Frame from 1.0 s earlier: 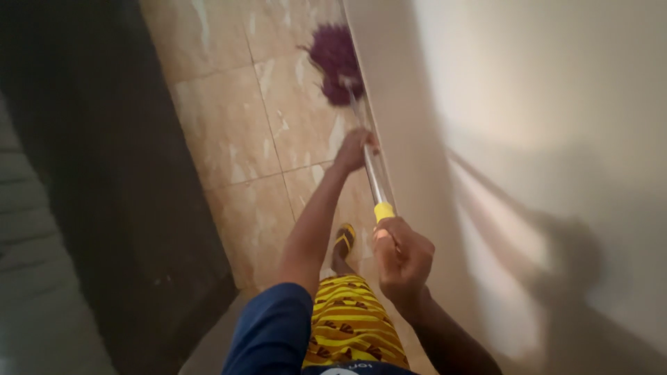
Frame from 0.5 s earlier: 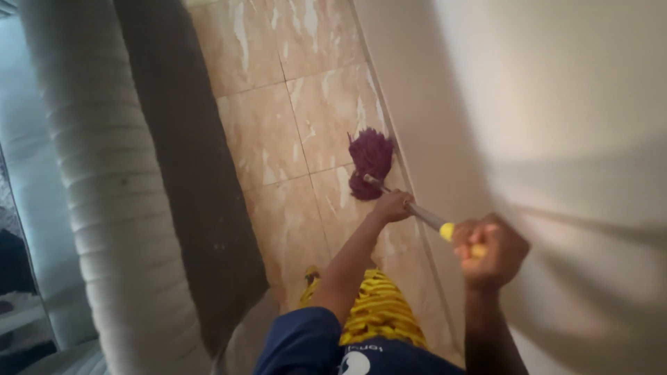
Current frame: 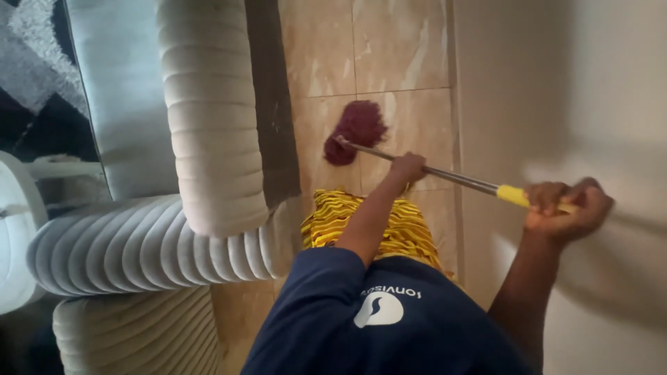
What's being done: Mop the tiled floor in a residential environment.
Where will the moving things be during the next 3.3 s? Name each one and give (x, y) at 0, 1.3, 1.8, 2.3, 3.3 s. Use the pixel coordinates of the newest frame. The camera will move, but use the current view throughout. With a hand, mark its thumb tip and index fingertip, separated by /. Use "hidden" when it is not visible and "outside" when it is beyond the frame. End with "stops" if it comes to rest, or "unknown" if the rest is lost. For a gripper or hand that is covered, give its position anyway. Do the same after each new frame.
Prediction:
mop with maroon head and metal handle: (384, 155) (470, 164) (515, 202) (478, 266) (429, 242)
left hand: (428, 172)/(422, 168) (460, 180)/(461, 170) (500, 216)/(496, 201) (486, 274)/(477, 263) (422, 239)/(424, 223)
right hand: (594, 189)/(569, 207) (646, 260)/(620, 273) outside/(651, 328) outside outside

